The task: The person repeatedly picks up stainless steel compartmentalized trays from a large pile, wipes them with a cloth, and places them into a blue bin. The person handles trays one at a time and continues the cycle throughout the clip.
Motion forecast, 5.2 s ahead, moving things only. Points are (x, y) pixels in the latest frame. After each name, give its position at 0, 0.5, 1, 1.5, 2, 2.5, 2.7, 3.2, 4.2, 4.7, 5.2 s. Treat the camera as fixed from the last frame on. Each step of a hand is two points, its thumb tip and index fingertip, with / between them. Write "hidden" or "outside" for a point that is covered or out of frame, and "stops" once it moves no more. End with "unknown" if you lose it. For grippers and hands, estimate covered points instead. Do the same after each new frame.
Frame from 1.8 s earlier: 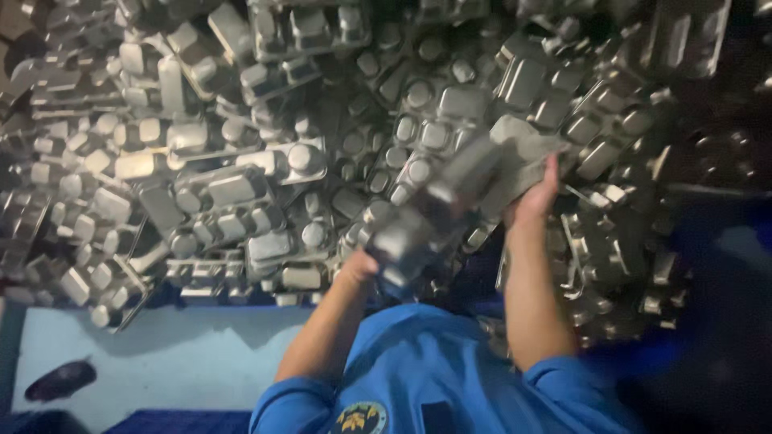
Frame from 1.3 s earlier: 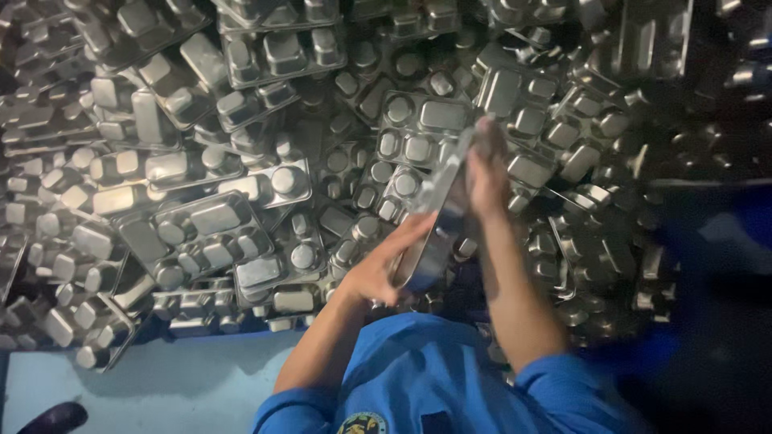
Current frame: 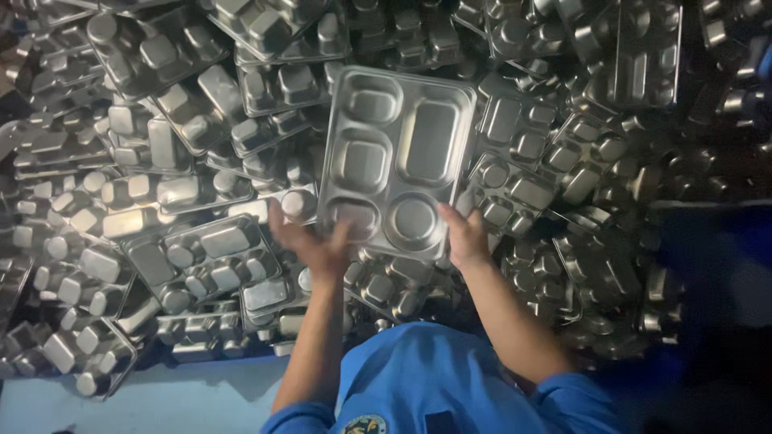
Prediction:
stainless steel compartment tray: (396, 163) (380, 145) (387, 154) (394, 166) (391, 169) (403, 208) (418, 206) (423, 198) (422, 150) stops
light grey wiping cloth: (462, 211) (458, 240) (419, 218) (428, 188) (426, 171) (423, 170) (406, 181) (411, 224) (451, 176) stops
left hand: (361, 230)/(319, 197) (307, 224)/(321, 191) (323, 220)/(326, 183) (334, 223)/(336, 185) (332, 219)/(341, 200) (361, 225)/(368, 204) (366, 224)/(374, 204) (371, 207)/(376, 195) (428, 190)/(408, 162) stops
right hand: (440, 209)/(440, 195) (450, 184)/(454, 168) (408, 184)/(406, 178) (420, 194)/(419, 190) (408, 181)/(426, 157) (413, 173)/(427, 147) (390, 196)/(403, 179) (372, 264)/(386, 225) (422, 207)/(428, 186) (425, 205)/(431, 185) (418, 206)/(427, 185)

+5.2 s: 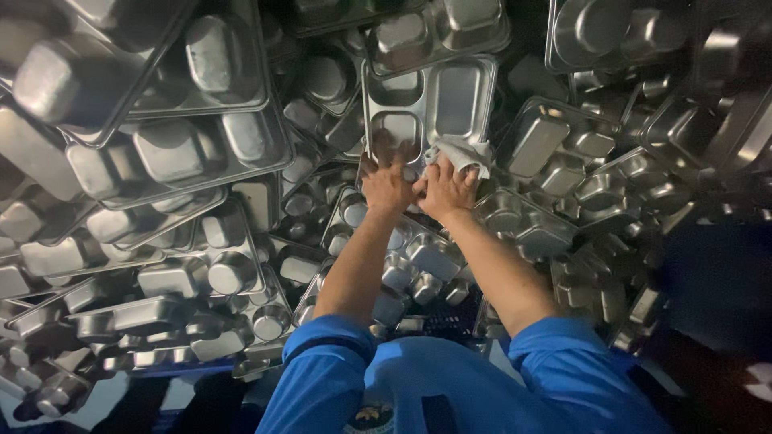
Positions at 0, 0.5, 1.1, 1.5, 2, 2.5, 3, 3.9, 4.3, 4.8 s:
stainless steel compartment tray: (427, 123) (425, 116) (421, 81) (427, 105) (393, 188) (312, 285) (329, 298) outside outside outside
light grey wiping cloth: (460, 156) (460, 146) (454, 115) (471, 135) (439, 190) (391, 274) (386, 299) outside outside outside
left hand: (429, 182)/(402, 143) (428, 176)/(402, 134) (424, 135)/(402, 105) (402, 134)/(394, 109) (352, 242)/(339, 197) (289, 318)/(278, 269) (302, 322)/(299, 280) outside outside outside
right hand: (417, 194)/(431, 166) (415, 190)/(433, 160) (416, 153)/(430, 126) (434, 169)/(444, 139) (419, 226)/(411, 220) (380, 270)/(399, 246) (373, 309)/(396, 282) outside outside outside

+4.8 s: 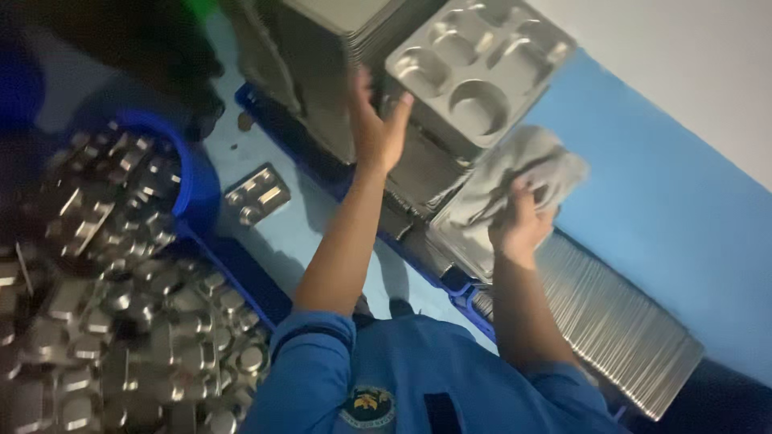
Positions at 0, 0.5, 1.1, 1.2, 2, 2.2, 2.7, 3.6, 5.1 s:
light grey wiping cloth: (513, 187) (320, 234) (218, 231) (221, 235) (222, 251) (204, 231) outside (157, 319) hidden
stainless steel compartment tray: (235, 297) (235, 297) (235, 297) (235, 297) (256, 297) (252, 283) (164, 290) (109, 306) (142, 285)
left hand: (406, 104)/(366, 77) (300, 240)/(300, 216) (228, 265)/(218, 256) (209, 282)/(197, 285) (148, 363)/(165, 359) (117, 376)/(145, 358) (105, 344)/(80, 342) (30, 390)/(12, 367) outside
right hand: (512, 187)/(523, 166) (345, 218)/(336, 213) (238, 224)/(229, 229) (227, 236)/(223, 236) (209, 257)/(219, 260) (193, 240)/(199, 238) (51, 376)/(1, 351) (142, 326)/(101, 307) outside

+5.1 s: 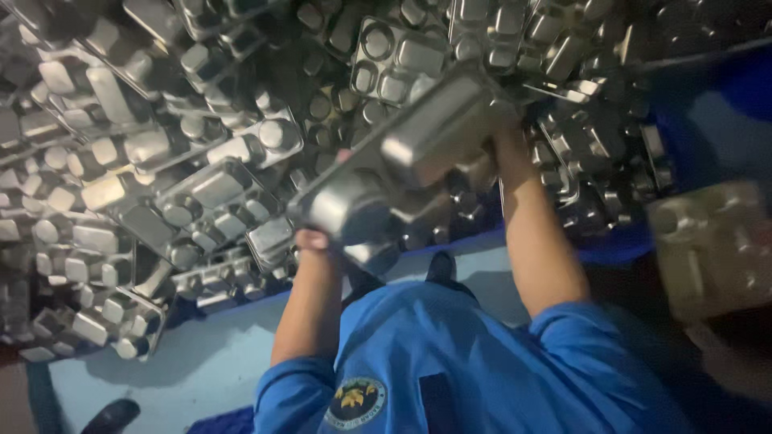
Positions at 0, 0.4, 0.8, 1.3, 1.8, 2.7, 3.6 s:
light grey wiping cloth: hidden (392, 263) (455, 210) (474, 177) (410, 154) (463, 184) (506, 362)
stainless steel compartment tray: (404, 169) (379, 131) (410, 117) (391, 120) (381, 122) (427, 205) (545, 281)
left hand: (341, 239)/(356, 155) (313, 191)/(328, 123) (405, 246)/(422, 183) (315, 181)/(334, 153) (322, 166)/(331, 150) (359, 215)/(378, 183) (437, 218)/(467, 213)
right hand: (495, 113)/(490, 95) (466, 171)/(429, 161) (454, 167)/(436, 149) (456, 159)/(469, 142) (381, 231)/(395, 191) (449, 191)/(487, 171) (499, 350)/(513, 337)

